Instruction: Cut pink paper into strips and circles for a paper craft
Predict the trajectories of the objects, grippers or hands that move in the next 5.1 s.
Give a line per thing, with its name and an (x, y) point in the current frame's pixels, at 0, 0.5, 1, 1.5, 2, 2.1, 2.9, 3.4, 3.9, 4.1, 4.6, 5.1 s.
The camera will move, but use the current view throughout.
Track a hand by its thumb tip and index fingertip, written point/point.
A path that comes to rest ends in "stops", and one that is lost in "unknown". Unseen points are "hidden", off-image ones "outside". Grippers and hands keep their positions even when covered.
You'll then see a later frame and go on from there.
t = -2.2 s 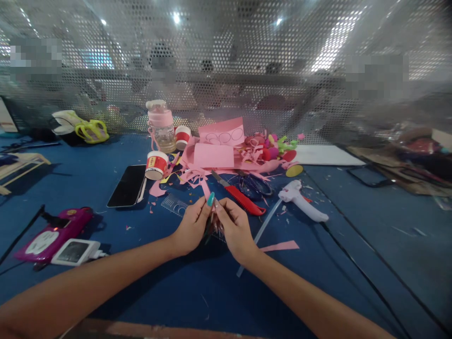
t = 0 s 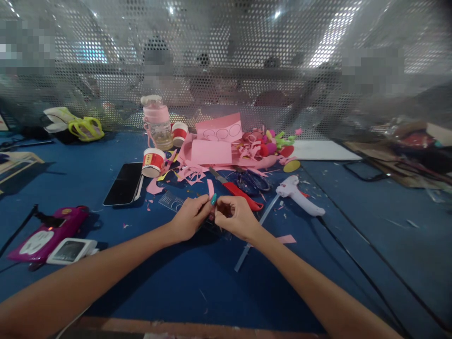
long pink paper strip: (211, 193) (201, 183) (217, 193) (218, 199) (220, 202) (228, 214) (213, 196) (213, 203) (216, 194) (218, 198) (227, 179) (217, 182)
left hand: (213, 202)/(205, 214) (206, 191)/(201, 204) (218, 201)/(212, 215) (201, 191)/(201, 204) (216, 210)/(221, 188) (214, 208)/(220, 196) (207, 188)/(206, 187) (206, 187)/(201, 192) (197, 180)/(192, 187) (196, 181)/(193, 189) (223, 229)/(217, 188) (216, 204)/(210, 199)
right hand: (215, 213)/(221, 217) (231, 184)/(239, 206) (225, 186)/(219, 193) (220, 190)/(218, 192) (214, 200)/(222, 192) (215, 202)/(220, 193) (216, 197)/(221, 199) (209, 205)/(212, 214) (228, 185)/(224, 187) (239, 177)/(236, 181) (236, 181)/(241, 183) (230, 185)/(228, 194)

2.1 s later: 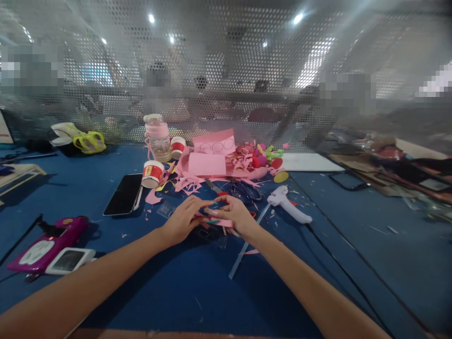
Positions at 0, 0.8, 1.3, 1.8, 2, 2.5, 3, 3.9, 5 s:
long pink paper strip: (221, 221) (208, 204) (208, 211) (210, 202) (212, 206) (221, 189) (211, 191) (216, 196) (212, 215)
left hand: (209, 215)/(214, 204) (202, 197)/(202, 196) (201, 196)/(197, 201) (193, 190)/(189, 196) (192, 190)/(190, 198) (216, 234)/(211, 196) (210, 211)/(205, 207) (201, 195)/(204, 200) (204, 199)/(203, 204)
right hand: (209, 210)/(215, 202) (210, 205)/(215, 207) (204, 212)/(207, 221) (221, 194)/(218, 196) (231, 186)/(229, 191) (229, 190)/(233, 192) (222, 194)/(221, 203) (215, 196)/(214, 209) (211, 199)/(218, 212)

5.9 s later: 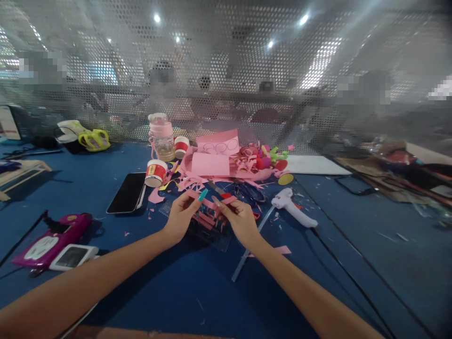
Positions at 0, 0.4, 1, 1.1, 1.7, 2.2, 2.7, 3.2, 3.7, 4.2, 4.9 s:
long pink paper strip: (210, 206) (210, 206) (220, 210) (220, 209) (220, 192) (220, 197) (222, 204) (220, 207) (217, 209) (222, 208) (220, 186)
left hand: (203, 197)/(202, 202) (202, 199)/(213, 193) (210, 200)/(215, 207) (211, 202)/(214, 205) (214, 204)/(213, 200) (210, 204)/(210, 200) (215, 210)/(215, 201) (213, 208)/(214, 203) (206, 210)/(211, 203) (209, 206)/(211, 200) (197, 197)/(200, 191)
right hand: (215, 202)/(215, 210) (218, 206)/(217, 207) (217, 210)/(213, 209) (219, 208)/(212, 208) (222, 202)/(234, 188) (220, 201)/(220, 198) (223, 205)/(221, 203) (219, 203)/(225, 198) (232, 193)/(230, 196) (227, 196)/(236, 210) (246, 184)/(240, 191)

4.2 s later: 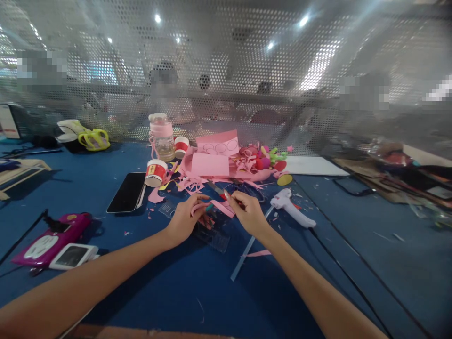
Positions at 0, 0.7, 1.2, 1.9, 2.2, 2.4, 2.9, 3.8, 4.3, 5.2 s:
long pink paper strip: (222, 208) (219, 186) (226, 199) (206, 214) (205, 211) (209, 208) stops
left hand: (209, 206)/(211, 200) (196, 196)/(200, 191) (211, 220)/(219, 202) (203, 198)/(212, 204) (210, 200)/(211, 207) (212, 206)/(212, 203) (209, 201)/(210, 216) (212, 203)/(207, 214) (217, 209)/(212, 211) (214, 211)/(210, 206)
right hand: (227, 196)/(235, 209) (245, 184)/(239, 192) (245, 184)/(241, 187) (222, 197)/(226, 199) (218, 199)/(222, 207) (217, 198)/(219, 212) (216, 199)/(219, 212) (216, 198)/(216, 210) (215, 201)/(219, 216) (216, 200)/(220, 217)

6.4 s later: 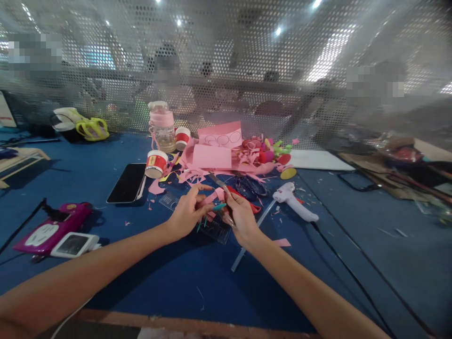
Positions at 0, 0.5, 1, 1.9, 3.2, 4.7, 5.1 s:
left hand: (216, 203)/(211, 191) (215, 203)/(210, 189) (216, 203)/(213, 193) (217, 204)/(216, 201) (213, 197)/(215, 201) (216, 201)/(212, 205) (218, 201)/(214, 207)
right hand: (223, 188)/(226, 202) (225, 188)/(225, 202) (225, 187)/(225, 200) (221, 190)/(220, 204) (220, 191)/(217, 204) (218, 193)/(220, 209) (217, 195)/(220, 210)

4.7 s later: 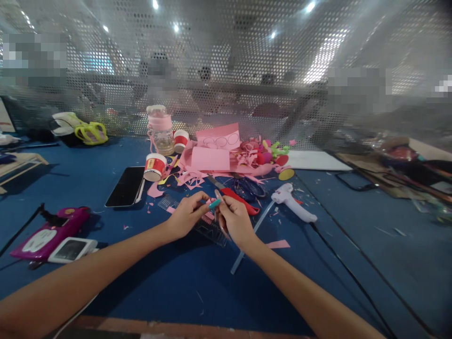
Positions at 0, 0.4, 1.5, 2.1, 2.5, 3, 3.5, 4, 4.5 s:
left hand: (214, 204)/(210, 207) (216, 204)/(213, 210) (213, 202)/(212, 208) (215, 204)/(211, 208) (217, 205)/(210, 213) (215, 197)/(213, 209) (212, 198)/(209, 206) (207, 190)/(211, 205) (213, 198)/(210, 208)

